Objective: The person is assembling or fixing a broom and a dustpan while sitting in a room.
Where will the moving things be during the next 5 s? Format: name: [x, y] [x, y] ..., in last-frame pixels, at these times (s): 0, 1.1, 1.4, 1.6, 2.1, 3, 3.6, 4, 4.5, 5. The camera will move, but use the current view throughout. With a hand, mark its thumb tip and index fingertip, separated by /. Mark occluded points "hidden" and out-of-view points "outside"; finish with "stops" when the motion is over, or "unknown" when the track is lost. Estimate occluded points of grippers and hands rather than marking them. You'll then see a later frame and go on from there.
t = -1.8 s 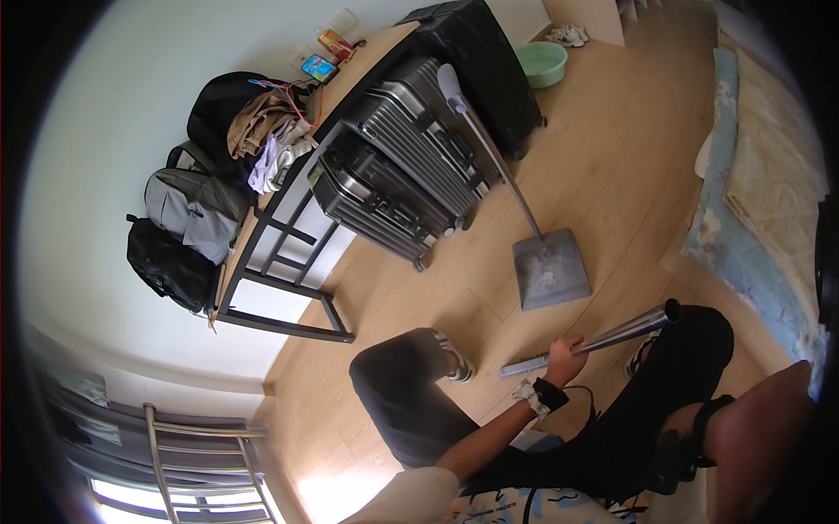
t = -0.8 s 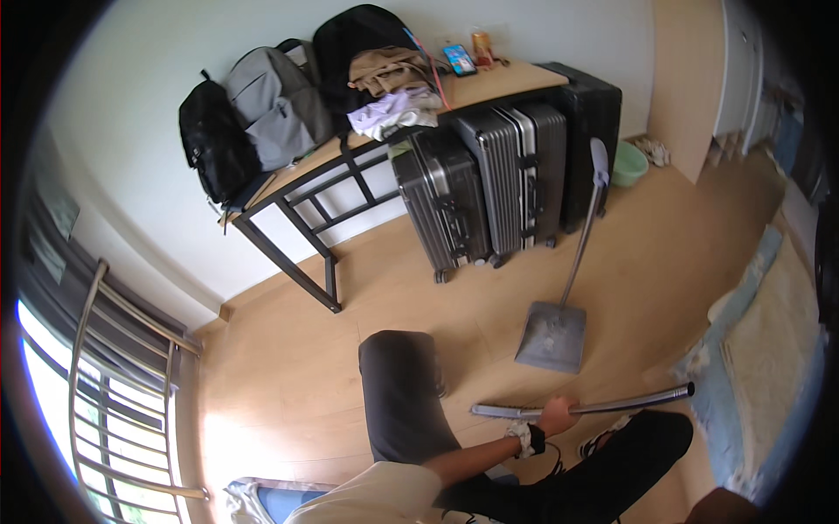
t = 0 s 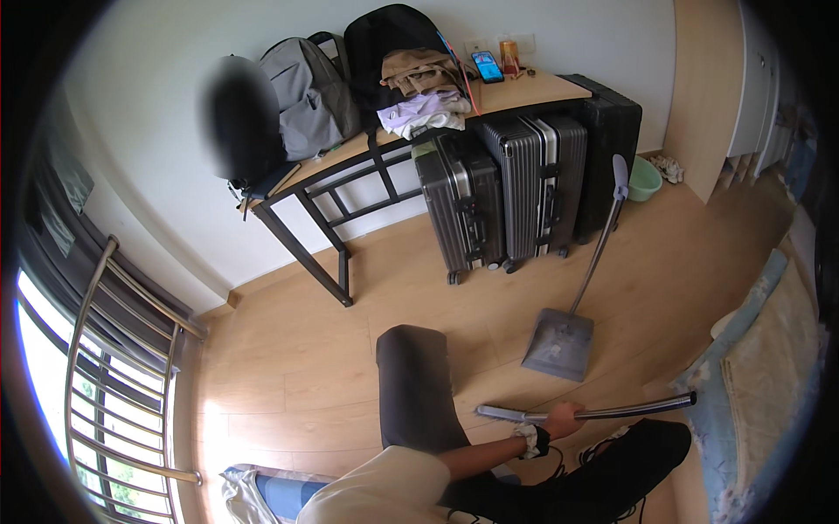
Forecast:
left hand: [586, 416]/[581, 415] [588, 422]/[587, 417] [586, 419]/[585, 413] [591, 420]/[590, 414] [589, 423]/[588, 416] [581, 415]/[575, 414] [579, 413]/[573, 414] [570, 410]/[562, 411] [579, 408]/[573, 410] [575, 416]/[569, 411]
right hand: [643, 388]/[633, 373] [577, 398]/[577, 378] [568, 393]/[569, 370] [566, 395]/[569, 369] [542, 409]/[547, 384] unknown

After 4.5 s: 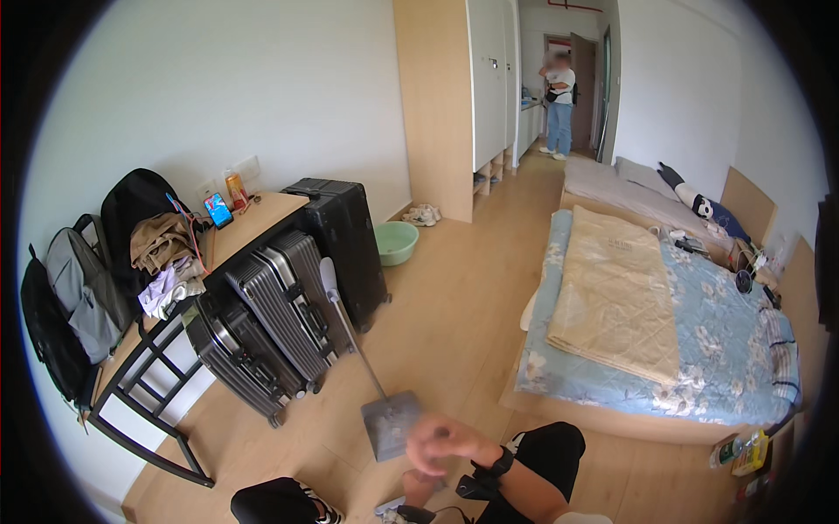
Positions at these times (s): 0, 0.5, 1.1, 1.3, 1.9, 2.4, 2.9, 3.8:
gray broom with metal handle: [427, 474] [434, 476] [435, 463] [440, 444] [445, 460] [447, 464] [438, 465] [447, 457]
left hand: [439, 470]/[437, 473] [446, 475]/[439, 473] [437, 464]/[434, 475] [442, 449]/[434, 461] [448, 465]/[440, 473] [452, 465]/[452, 469] [447, 461]/[445, 465] [456, 456]/[452, 465]
right hand: [432, 444]/[430, 468] [412, 450]/[442, 458] [439, 402]/[466, 413] [444, 412]/[469, 428] [447, 410]/[478, 423] [450, 430]/[484, 440] [443, 432]/[476, 442] [441, 419]/[473, 431]

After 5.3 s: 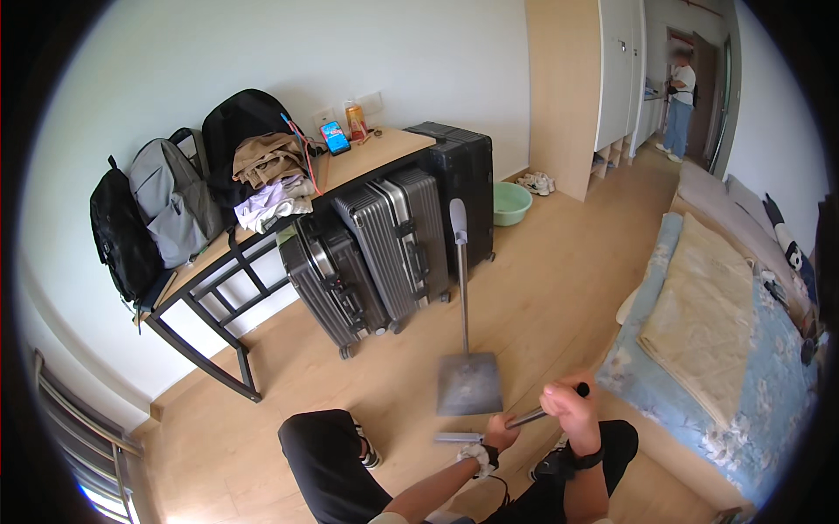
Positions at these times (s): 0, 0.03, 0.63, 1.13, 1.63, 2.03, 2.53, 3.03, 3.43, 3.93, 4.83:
gray broom with metal handle: [514, 422] [517, 424] [516, 428] [520, 427] [524, 435] [518, 419] [520, 423] [519, 427] [520, 446] [518, 446] [516, 431]
left hand: [520, 426]/[517, 429] [520, 426]/[518, 428] [518, 426]/[513, 430] [524, 428]/[521, 430] [524, 436]/[520, 438] [524, 424]/[521, 424] [526, 423]/[522, 425] [524, 430]/[522, 430] [525, 450]/[519, 452] [526, 451]/[520, 451] [519, 429]/[512, 433]
right hand: [553, 387]/[575, 408] [557, 388]/[579, 410] [551, 402]/[573, 424] [555, 397]/[571, 420] [568, 402]/[586, 427] [550, 382]/[568, 407] [569, 386]/[588, 407] [565, 377]/[588, 394] [585, 382]/[604, 406] [560, 407]/[571, 427] [543, 427]/[563, 434]

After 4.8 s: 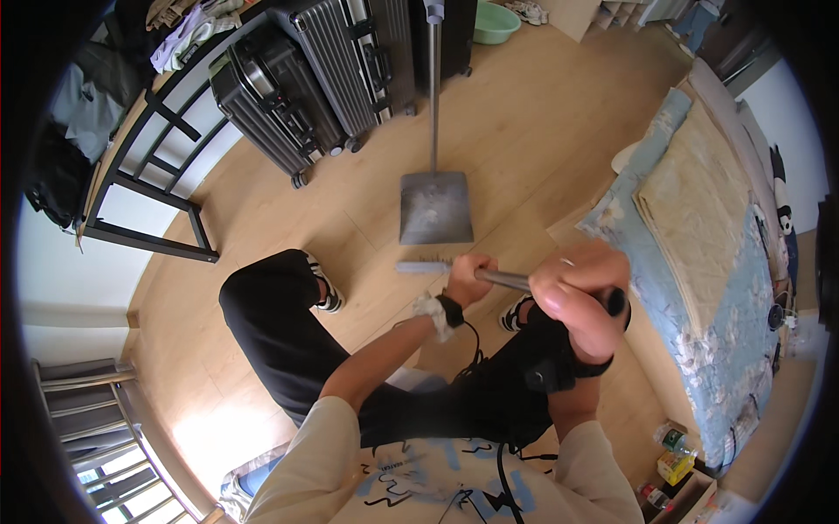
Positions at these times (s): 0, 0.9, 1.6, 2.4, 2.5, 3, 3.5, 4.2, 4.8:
gray broom with metal handle: [494, 276] [482, 270] [490, 264] [488, 281] [490, 253] [498, 264] [494, 268] [492, 257] [503, 270]
right hand: [552, 294]/[573, 305] [506, 257]/[522, 266] [537, 274]/[553, 289] [542, 222]/[569, 257] [542, 224]/[561, 257] [554, 210]/[576, 248] [559, 204]/[581, 246] [550, 233]/[573, 274] [573, 240]/[589, 284]

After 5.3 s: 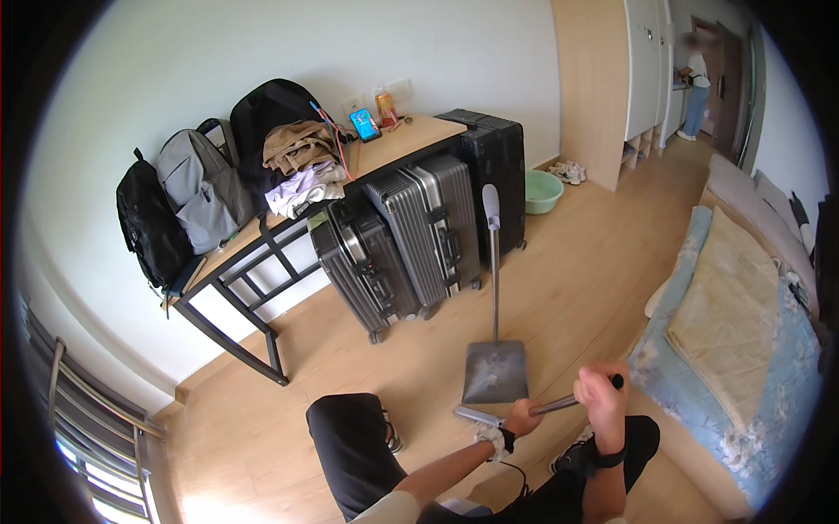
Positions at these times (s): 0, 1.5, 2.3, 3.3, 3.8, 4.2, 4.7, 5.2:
gray broom with metal handle: [540, 409] [542, 421] [541, 435] [543, 429] [545, 410] [547, 434] [547, 408] [539, 422]
left hand: [543, 411]/[537, 414] [548, 424]/[539, 430] [544, 439]/[539, 440] [548, 431]/[542, 432] [545, 409]/[542, 411] [552, 439]/[546, 440] [554, 403]/[549, 409] [544, 427]/[540, 429]
right hand: [587, 368]/[600, 398] [573, 368]/[593, 392] [579, 389]/[594, 413] [592, 393]/[605, 420] [585, 386]/[595, 412] [593, 383]/[614, 408] [576, 406]/[592, 417] [581, 376]/[601, 396]

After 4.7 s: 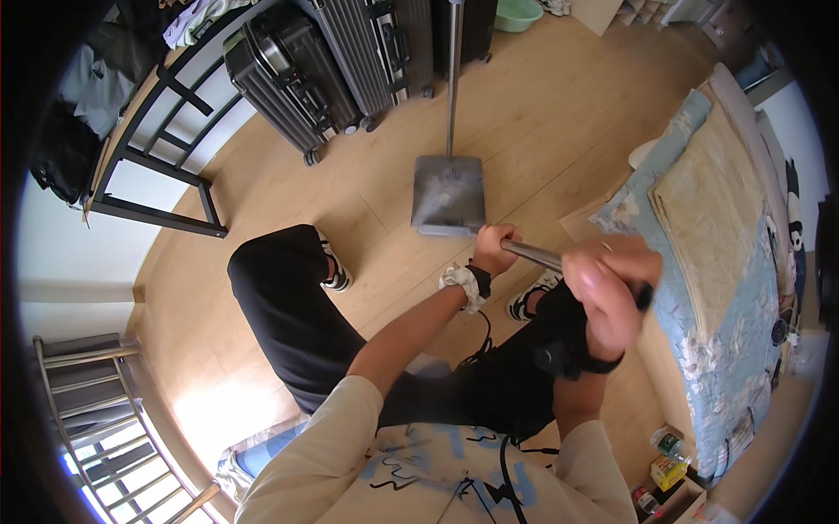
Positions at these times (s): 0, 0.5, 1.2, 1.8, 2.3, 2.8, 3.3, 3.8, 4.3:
gray broom with metal handle: [516, 248] [504, 264] [516, 251] [517, 259] [516, 260] [486, 277] [473, 235] [482, 227] [467, 241]
left hand: [518, 236]/[512, 243] [506, 265]/[500, 267] [522, 243]/[513, 249] [518, 251]/[514, 253] [519, 259]/[514, 259] [476, 286]/[476, 275] [465, 270]/[466, 264] [484, 243]/[488, 210] [499, 243]/[503, 225]
right hand: [582, 268]/[596, 286] [589, 218]/[610, 255] [617, 250]/[623, 283] [641, 267]/[644, 301] [608, 227]/[623, 266] [591, 210]/[600, 235] [470, 227]/[472, 232] [468, 245]/[467, 242] [446, 294]/[441, 281]

